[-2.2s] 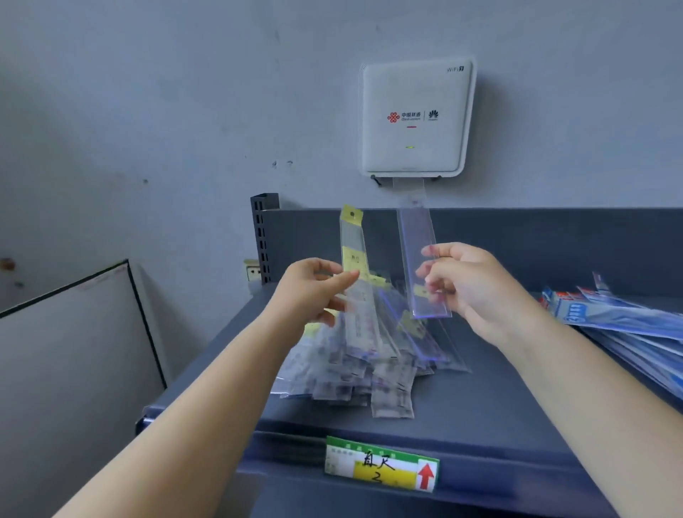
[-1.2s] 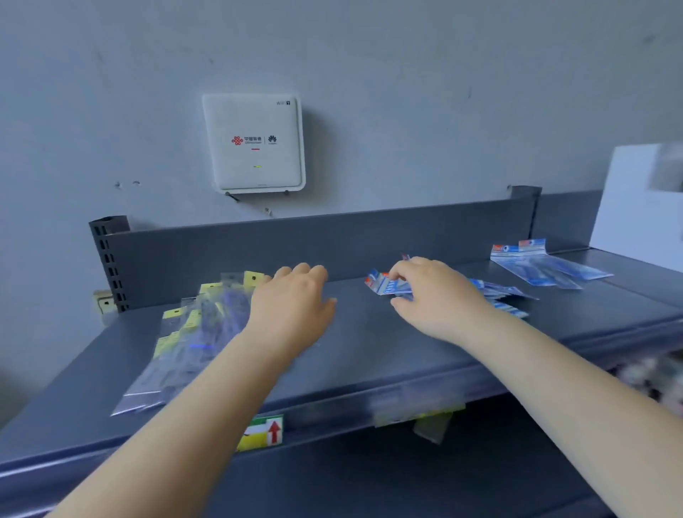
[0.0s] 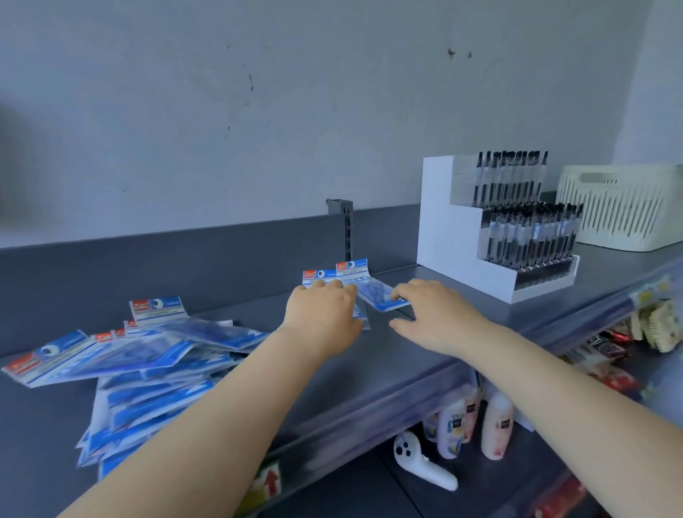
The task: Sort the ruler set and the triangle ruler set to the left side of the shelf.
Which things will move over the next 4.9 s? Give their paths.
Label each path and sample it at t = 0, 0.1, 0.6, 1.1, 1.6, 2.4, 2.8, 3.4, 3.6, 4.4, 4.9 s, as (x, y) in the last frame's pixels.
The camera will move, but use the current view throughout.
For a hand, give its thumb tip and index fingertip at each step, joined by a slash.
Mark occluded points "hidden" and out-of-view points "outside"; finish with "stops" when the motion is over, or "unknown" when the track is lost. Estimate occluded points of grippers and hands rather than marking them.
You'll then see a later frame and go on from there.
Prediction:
clear ruler in sleeve: hidden hidden (361, 312) (360, 292) (304, 264) outside outside outside outside hidden hidden
blue triangle ruler set pack: (371, 288) (371, 288) (365, 287) (387, 292) (349, 255) (189, 323) stops
left hand: (359, 308)/(349, 291) (362, 304)/(352, 287) (357, 294)/(344, 284) (339, 306)/(333, 305) (287, 294)/(293, 284) outside outside outside outside (49, 368)/(59, 329) (313, 326)/(296, 312)
right hand: (385, 316)/(385, 291) (388, 307)/(388, 287) (374, 288)/(376, 284) (402, 303)/(403, 275) (385, 265)/(379, 258) (170, 290)/(203, 265) outside outside outside (99, 349)/(124, 319) (346, 315)/(344, 300)

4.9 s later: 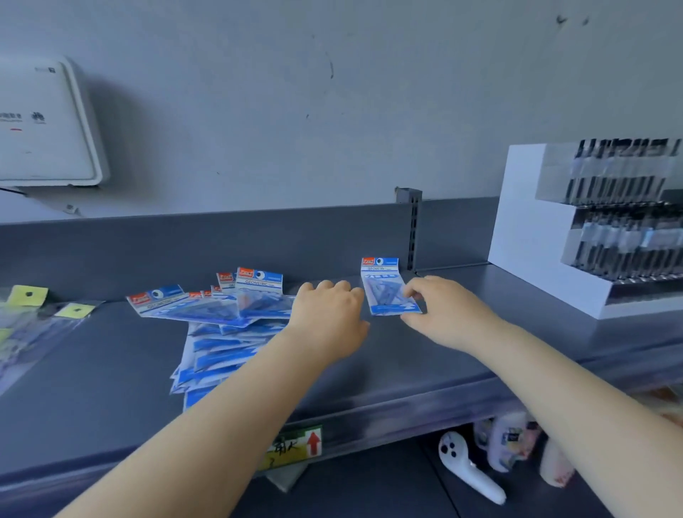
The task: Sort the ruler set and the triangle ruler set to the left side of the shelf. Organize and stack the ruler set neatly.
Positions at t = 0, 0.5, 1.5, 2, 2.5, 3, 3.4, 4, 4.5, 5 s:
blue triangle ruler set pack: (386, 287) (390, 287) (269, 289) (275, 297) hidden hidden hidden hidden hidden hidden
left hand: (367, 313)/(353, 298) (398, 311)/(378, 302) (209, 317)/(186, 302) (243, 327)/(232, 296) outside outside outside outside outside outside
right hand: (401, 307)/(401, 292) (414, 281)/(408, 276) (273, 290)/(289, 261) (250, 302)/(268, 278) outside outside outside outside outside outside

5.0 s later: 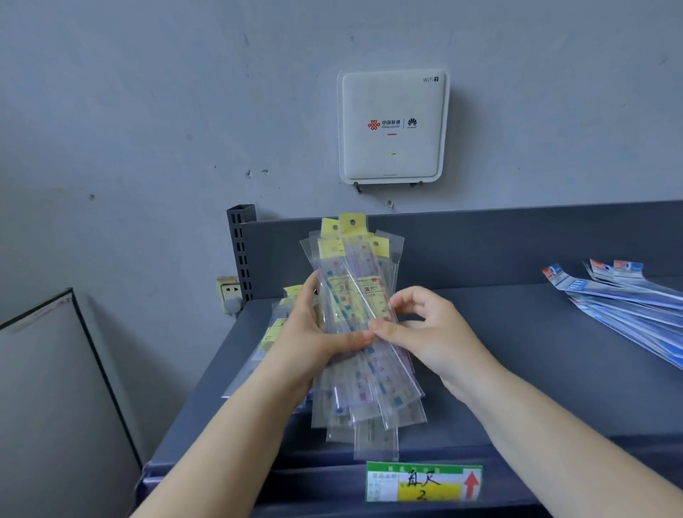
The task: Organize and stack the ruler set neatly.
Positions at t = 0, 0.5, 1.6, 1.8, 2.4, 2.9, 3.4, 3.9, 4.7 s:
bunch of packaged rulers: (361, 326) (361, 335) (405, 330) (407, 329) (393, 327) (378, 326) stops
purple ruler in sleeve: (379, 320) (400, 324) (479, 282) (539, 324) (577, 364) stops
yellow-tagged clear ruler: hidden hidden (445, 325) (447, 327) (428, 330) (478, 346) (475, 337) (470, 325) (470, 325)
purple ruler in sleeve: hidden hidden hidden hidden hidden hidden (391, 341) (443, 292) (548, 339)
yellow-labelled clear ruler: hidden hidden hidden hidden hidden (376, 323) (378, 324) (400, 313) (412, 315)
left hand: (376, 343)/(340, 269) (377, 349)/(346, 273) (417, 343)/(377, 267) (420, 345)/(379, 268) (411, 342)/(365, 268) (395, 335)/(350, 270) (413, 331)/(345, 262) (389, 328)/(339, 261) (397, 331)/(347, 261)
right hand: (364, 323)/(382, 311) (397, 319)/(390, 318) (462, 331)/(472, 311) (536, 361)/(550, 331) (397, 364)/(424, 338) (462, 370)/(477, 345) (367, 364)/(398, 294) (439, 325)/(450, 311) (399, 350)/(422, 321)

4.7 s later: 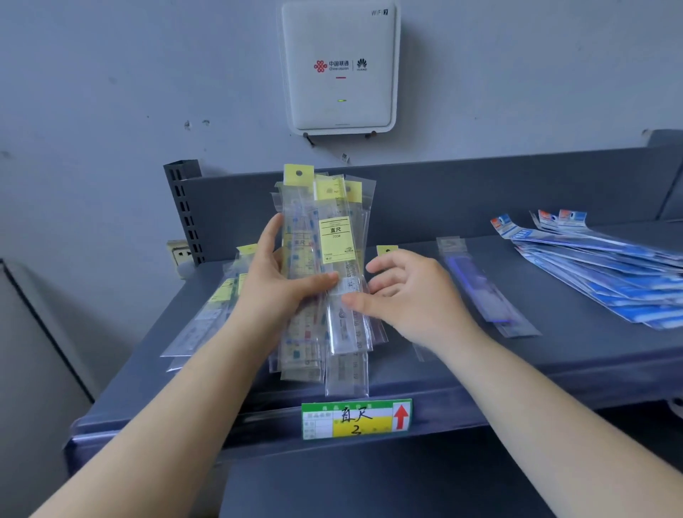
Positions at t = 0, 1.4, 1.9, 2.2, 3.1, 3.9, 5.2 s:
yellow-labelled clear ruler: (340, 262) (424, 313) (424, 313) (424, 313) (424, 313) (424, 313) hidden
clear ruler in sleeve: hidden (368, 264) (472, 271) (472, 271) hidden hidden hidden
purple ruler in sleeve: hidden (333, 280) (339, 275) (334, 268) (484, 283) stops
yellow-tagged clear ruler: hidden (324, 286) (337, 282) (328, 278) (335, 278) (338, 282) (407, 271)
left hand: (337, 281)/(288, 214) (334, 279)/(279, 212) (335, 275)/(284, 210) (338, 275)/(281, 211) (338, 275)/(282, 209) (331, 276)/(285, 216) (322, 266)/(277, 211)
right hand: (334, 299)/(361, 270) (364, 288)/(371, 280) (439, 273)/(461, 261) (314, 306)/(345, 280) (406, 258)/(410, 266) (405, 246)/(405, 239) (397, 279)/(402, 267)

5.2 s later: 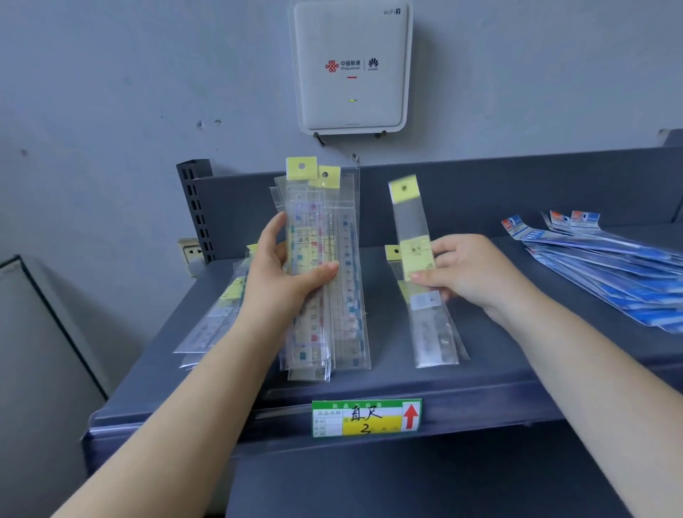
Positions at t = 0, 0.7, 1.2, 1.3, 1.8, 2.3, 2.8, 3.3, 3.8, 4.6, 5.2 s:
bunch of packaged rulers: (320, 272) (322, 273) (349, 266) (359, 264) (351, 273) (358, 270) (350, 267) (356, 268) (355, 272) (368, 273) (365, 272)
yellow-tagged clear ruler: (420, 272) (460, 309) stops
clear ruler in sleeve: hidden (374, 287) (520, 296) (531, 299) hidden hidden hidden hidden hidden hidden hidden
clear ruler in sleeve: hidden hidden hidden (411, 264) (436, 262) (569, 298) (569, 298) (569, 298) (569, 298) hidden hidden
purple ruler in sleeve: hidden hidden hidden hidden (395, 257) (400, 255) (404, 247) (519, 284) (522, 284) hidden hidden
purple ruler in sleeve: hidden hidden hidden hidden hidden hidden hidden (357, 255) (354, 258) (497, 278) hidden
clear ruler in sleeve: hidden hidden hidden hidden hidden hidden hidden hidden hidden (372, 270) (416, 244)
left hand: (334, 266)/(289, 211) (342, 270)/(299, 214) (364, 257)/(317, 204) (377, 257)/(327, 202) (375, 267)/(330, 213) (382, 263)/(336, 211) (378, 262)/(332, 212) (383, 259)/(337, 208) (377, 253)/(337, 216) (385, 265)/(350, 213) (372, 265)/(351, 216)
right hand: (409, 280)/(413, 268) (352, 286)/(362, 283) (502, 293)/(517, 273) (481, 271)/(499, 255) (408, 267)/(414, 261) (494, 274)/(509, 255) (383, 273)/(396, 263) (509, 289)/(529, 264) (343, 302)/(373, 265) (481, 274)/(497, 258) (397, 273)/(404, 256)

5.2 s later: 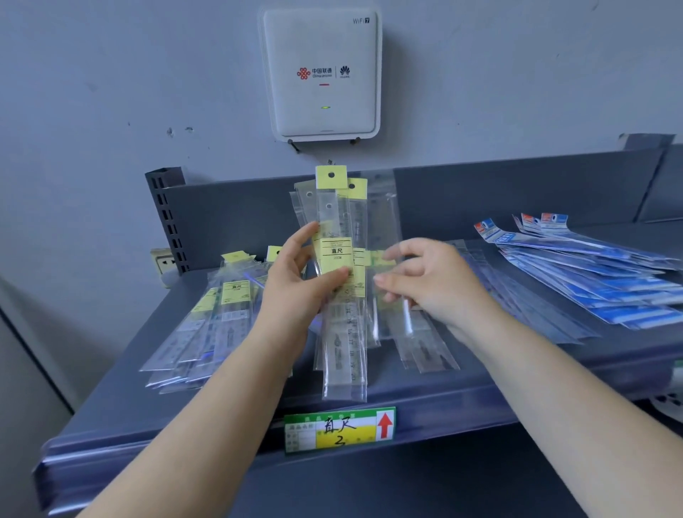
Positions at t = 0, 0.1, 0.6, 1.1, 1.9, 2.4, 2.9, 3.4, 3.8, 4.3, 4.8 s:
bunch of packaged rulers: (339, 280) (340, 280) (349, 278) (327, 261) (320, 261) (339, 266) (351, 273) hidden hidden hidden hidden
clear ruler in sleeve: (386, 251) (430, 244) (522, 294) (522, 294) hidden hidden hidden hidden hidden hidden hidden
pair of yellow-tagged rulers: hidden (342, 280) (353, 278) (371, 266) (409, 317) (426, 335) stops
purple ruler in sleeve: hidden hidden hidden (337, 293) (340, 281) (414, 252) (443, 266) (471, 279) (493, 290) stops
yellow-labelled clear ruler: hidden hidden (331, 238) (325, 250) (319, 257) (341, 263) (365, 268) (409, 262) (422, 317) stops
clear ruler in sleeve: hidden hidden hidden hidden hidden hidden (335, 266) (334, 272) (352, 267) (497, 239) (528, 298)
left hand: (346, 272)/(324, 223) (345, 272)/(323, 223) (360, 272)/(332, 220) (348, 276)/(320, 223) (338, 267)/(302, 221) (343, 276)/(310, 214) (362, 280)/(319, 215) (344, 266)/(327, 229) (362, 263)/(355, 234) (394, 263)/(389, 246) (337, 252)/(342, 241)
right hand: (371, 280)/(379, 262) (416, 264)/(421, 247) (369, 293)/(397, 263) (363, 278)/(360, 260) (392, 290)/(405, 265) (408, 261)/(408, 243) (397, 278)/(413, 254) (404, 278)/(402, 260) (364, 285)/(370, 257) (508, 260)/(501, 243) (496, 267)/(493, 269)

